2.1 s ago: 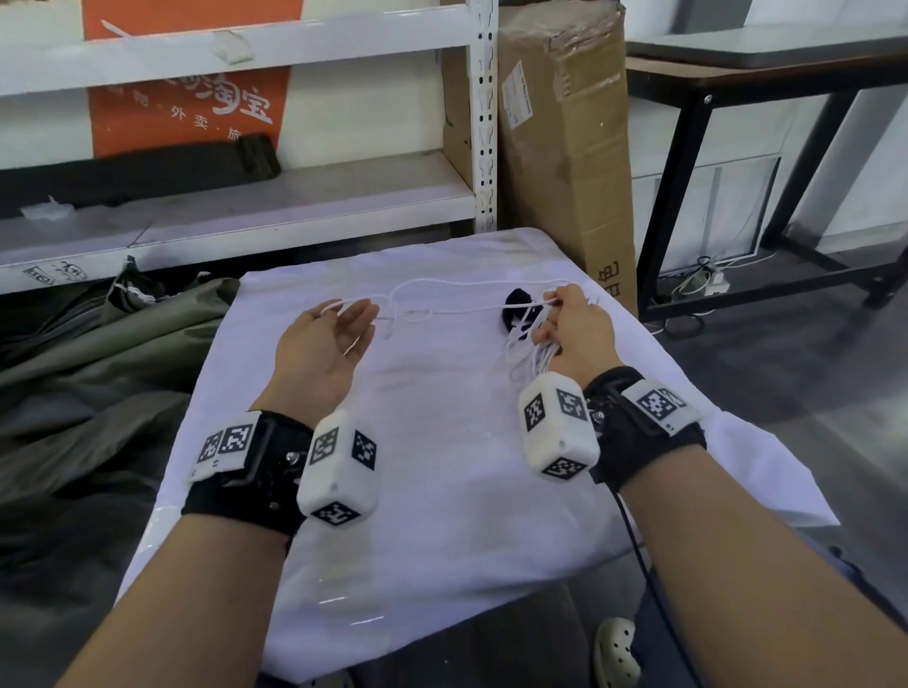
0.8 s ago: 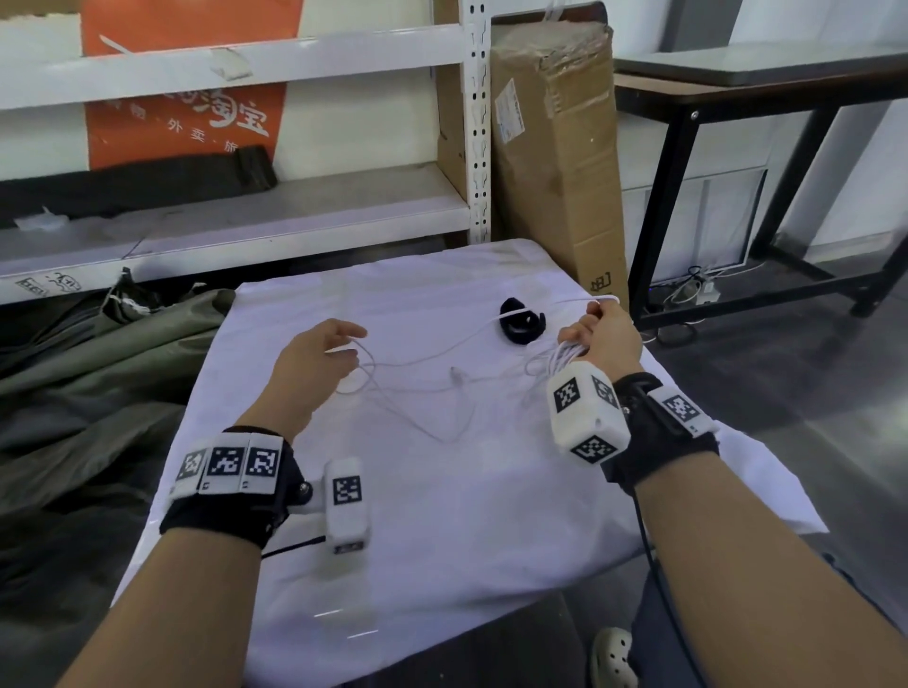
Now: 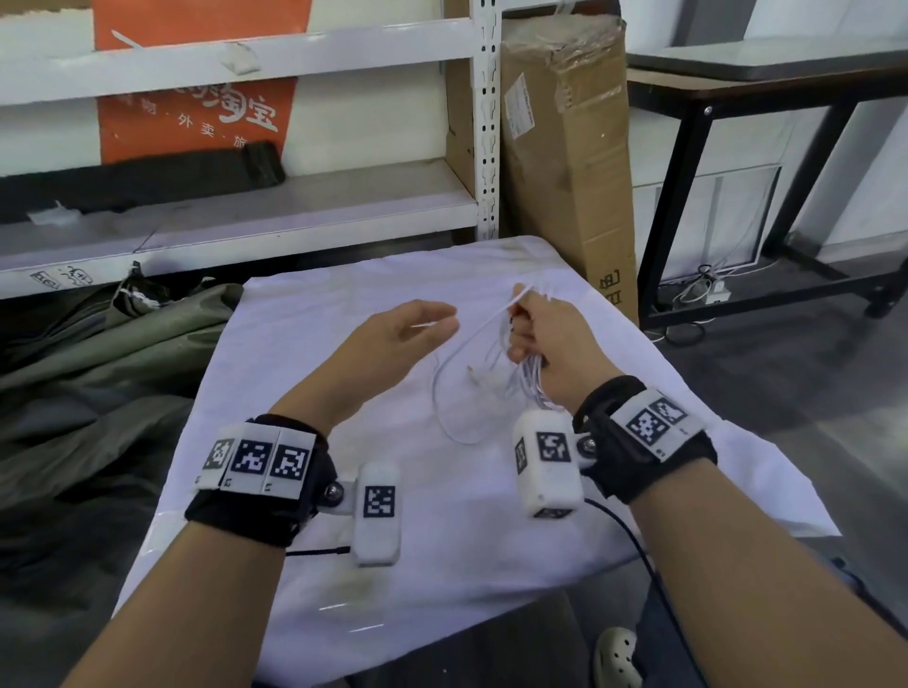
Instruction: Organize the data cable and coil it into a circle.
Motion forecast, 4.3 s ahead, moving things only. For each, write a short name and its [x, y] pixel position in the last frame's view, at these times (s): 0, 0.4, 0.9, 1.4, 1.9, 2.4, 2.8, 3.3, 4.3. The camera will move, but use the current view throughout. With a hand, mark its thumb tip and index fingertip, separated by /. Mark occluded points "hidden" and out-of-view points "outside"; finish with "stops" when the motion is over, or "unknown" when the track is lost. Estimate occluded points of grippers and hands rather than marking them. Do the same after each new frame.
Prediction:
white data cable: [519, 363] [480, 380] [504, 291] [584, 319] [644, 318] [504, 354] [492, 363] [508, 348] [582, 326]
left hand: [454, 319]/[460, 314] [406, 294]/[421, 306] [427, 326]/[428, 355] [415, 384]/[402, 396] [409, 384]/[416, 387] [465, 385]/[469, 381] [458, 368]/[448, 360] [424, 349]/[423, 334] [360, 331]/[368, 323]
right hand: [515, 292]/[518, 311] [455, 317]/[471, 354] [551, 229]/[552, 256] [668, 294]/[644, 289] [622, 286]/[610, 275] [474, 344]/[464, 350] [456, 355]/[460, 372] [470, 330]/[474, 350] [558, 290]/[562, 302]

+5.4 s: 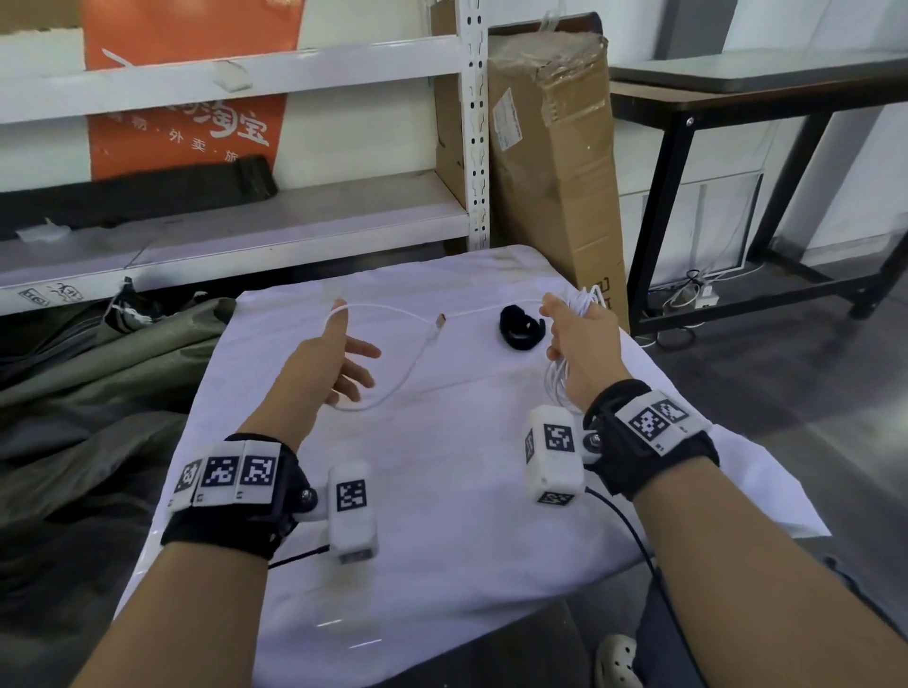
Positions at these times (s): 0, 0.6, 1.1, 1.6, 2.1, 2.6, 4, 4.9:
white data cable: [567, 340] [526, 352] [524, 354] [558, 336] [512, 355] [491, 358] [596, 318] [486, 387]
left hand: [341, 297]/[382, 355] [434, 346]/[456, 369] [397, 335]/[410, 342] [340, 313]/[356, 318] [355, 330]/[362, 307] [413, 338]/[420, 348] [405, 359]/[407, 368] [423, 329]/[435, 325]
right hand: [547, 298]/[543, 314] [520, 301]/[512, 319] [517, 301]/[511, 320] [571, 289]/[559, 302] [503, 298]/[503, 320] [481, 300]/[480, 328] [682, 278]/[655, 286] [455, 352]/[446, 377]

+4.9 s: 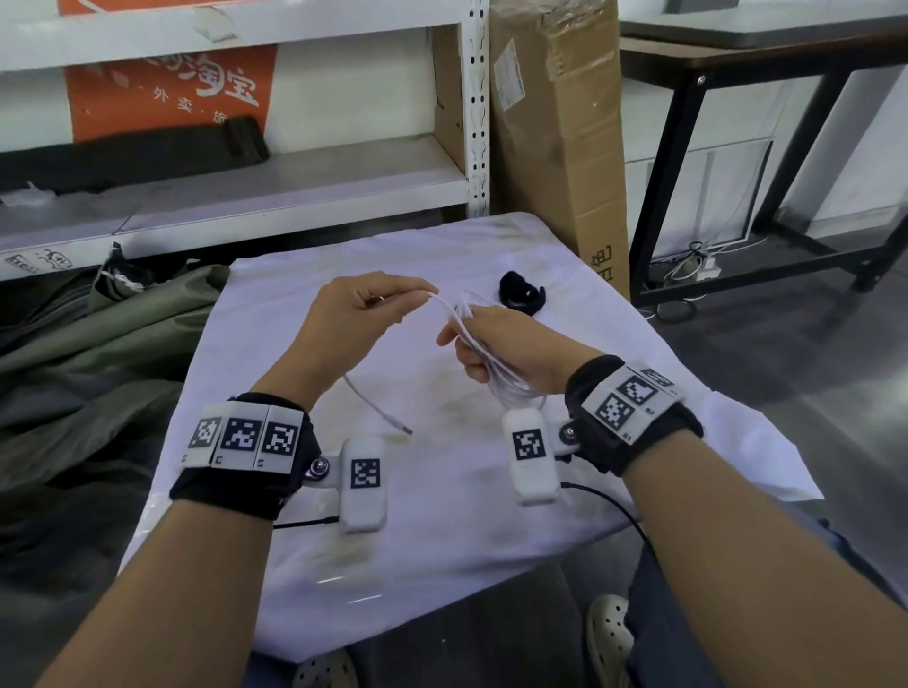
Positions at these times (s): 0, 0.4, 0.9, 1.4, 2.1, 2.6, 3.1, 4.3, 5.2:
white data cable: [485, 352] [477, 337] [453, 340] [455, 341] [453, 321] [455, 332] [474, 303] [435, 283] [445, 294]
left hand: [421, 292]/[433, 289] [386, 288]/[402, 286] [452, 323]/[462, 294] [463, 328]/[465, 301] [421, 300]/[441, 311] [431, 322]/[445, 319] [453, 262]/[457, 272] [392, 246]/[383, 267] [410, 259]/[417, 272]
right hand: [453, 316]/[444, 342] [469, 270]/[474, 315] [463, 262]/[468, 302] [471, 262]/[477, 308] [481, 312]/[488, 302] [489, 313]/[500, 301] [493, 294]/[494, 292] [494, 322]/[481, 268] [474, 302]/[468, 272]

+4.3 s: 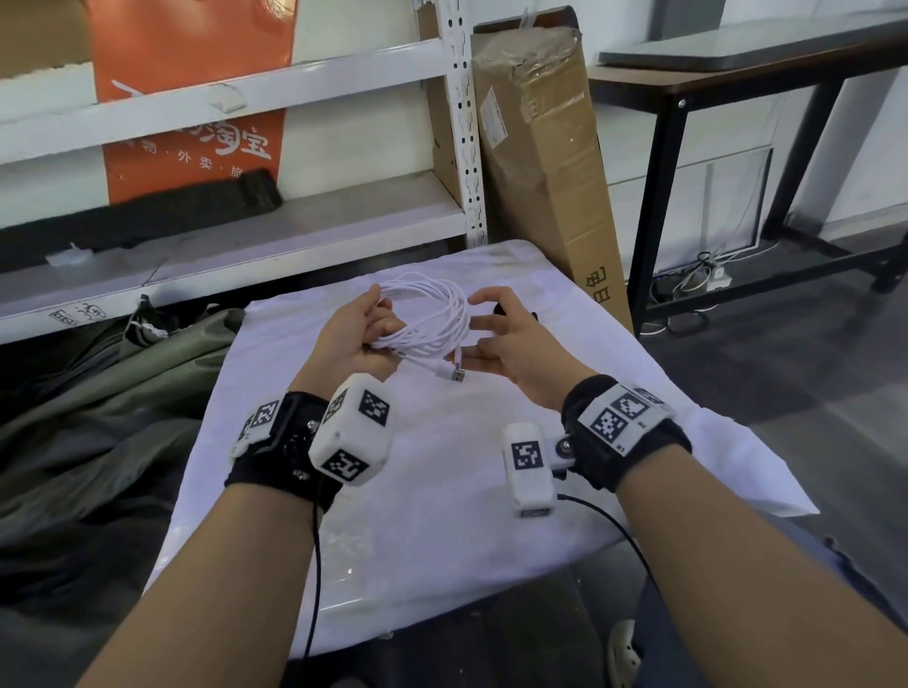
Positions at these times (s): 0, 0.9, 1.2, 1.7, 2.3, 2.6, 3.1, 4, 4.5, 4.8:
white data cable: [421, 319] [431, 329] [420, 332] [423, 339] [449, 344] [458, 356] [482, 348] [468, 384] [459, 401] [447, 396]
left hand: [380, 288]/[371, 308] [398, 298]/[403, 310] [405, 292]/[393, 305] [400, 298]/[388, 307] [465, 329]/[461, 292] [457, 378]/[482, 305] [458, 442]/[453, 416] [480, 362]/[486, 324] [462, 372]/[461, 364] [450, 351]/[461, 350]
right hand: [479, 352]/[463, 303] [458, 335]/[452, 306] [442, 366]/[449, 354] [428, 379]/[427, 368] [451, 351]/[465, 357] [456, 357]/[463, 362] [487, 334]/[485, 340] [457, 346]/[478, 364] [460, 363]/[449, 371] [458, 364]/[442, 365]

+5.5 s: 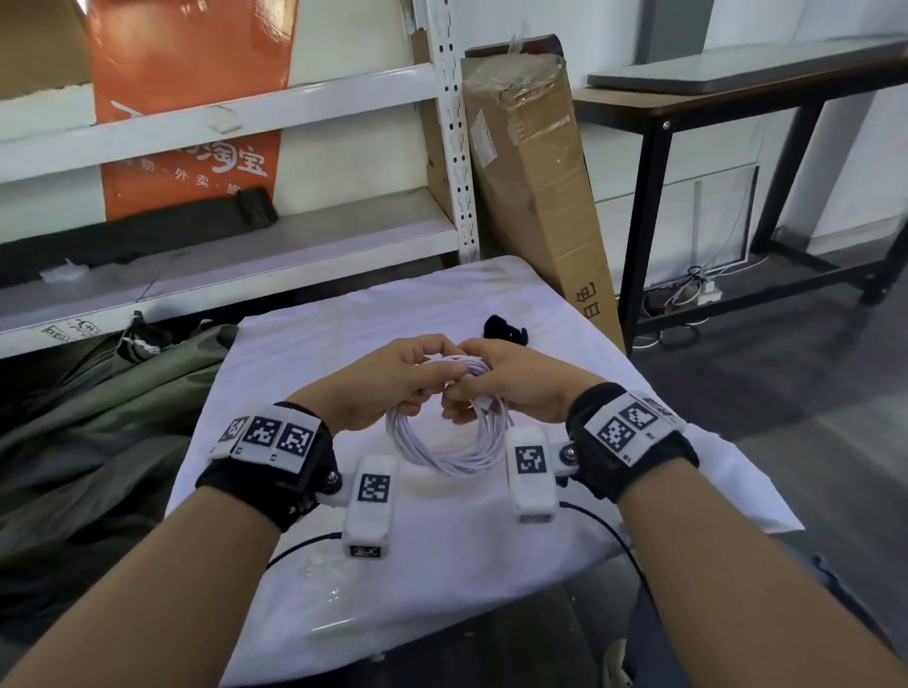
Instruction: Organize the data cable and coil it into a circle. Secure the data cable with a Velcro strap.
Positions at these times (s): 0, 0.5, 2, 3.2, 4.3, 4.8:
white data cable: [447, 416] [450, 415] [567, 331] [446, 407] [479, 385] [440, 416]
black Velcro strap: [504, 332] [504, 332] [508, 342] [382, 402] [403, 352] [322, 328]
left hand: [466, 366]/[465, 376] [461, 356]/[449, 355] [504, 366]/[502, 345] [408, 339]/[432, 330] [309, 326]/[315, 304] [343, 320]/[342, 288]
right hand: [447, 395]/[440, 377] [450, 357]/[445, 387] [596, 295]/[576, 310] [418, 335]/[419, 368] [498, 325]/[498, 349] [435, 353]/[462, 369]

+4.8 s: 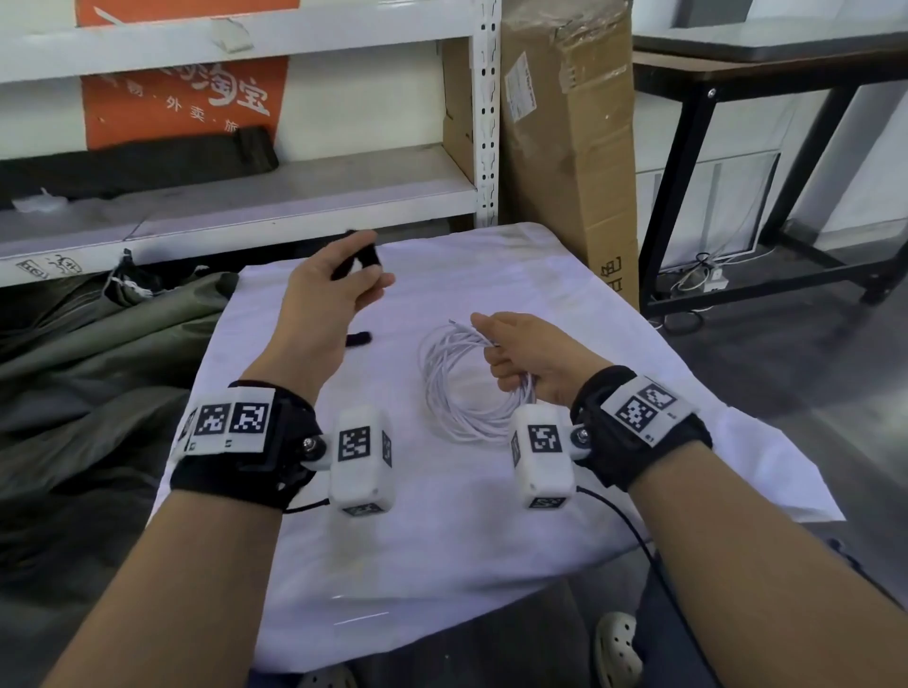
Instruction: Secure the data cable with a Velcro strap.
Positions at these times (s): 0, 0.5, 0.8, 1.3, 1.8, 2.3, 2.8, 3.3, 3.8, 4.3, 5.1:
white data cable: [475, 383] [474, 390] [477, 386] [478, 384] [469, 386] [466, 386] [467, 375] [469, 380] [466, 382] [452, 388] [450, 394]
black Velcro strap: [355, 277] [469, 323] [473, 334] [471, 333] [463, 338] [463, 352] [466, 360] [466, 366] [464, 337] [453, 321] [444, 317]
left hand: [375, 270]/[375, 234] [467, 350]/[492, 312] [477, 355]/[495, 317] [483, 349]/[481, 321] [467, 347]/[467, 335] [467, 344]/[465, 321] [446, 349]/[473, 305] [479, 341]/[481, 330] [452, 299]/[471, 313] [446, 266]/[472, 281] [452, 274]/[476, 295]
right hand: [472, 315]/[504, 334] [481, 314]/[469, 334] [469, 320]/[463, 345] [465, 332]/[484, 341] [456, 330]/[475, 330] [453, 325]/[464, 354] [466, 314]/[500, 332] [471, 316]/[486, 339] [461, 324]/[478, 350] [453, 338]/[447, 367] [440, 353]/[444, 376]

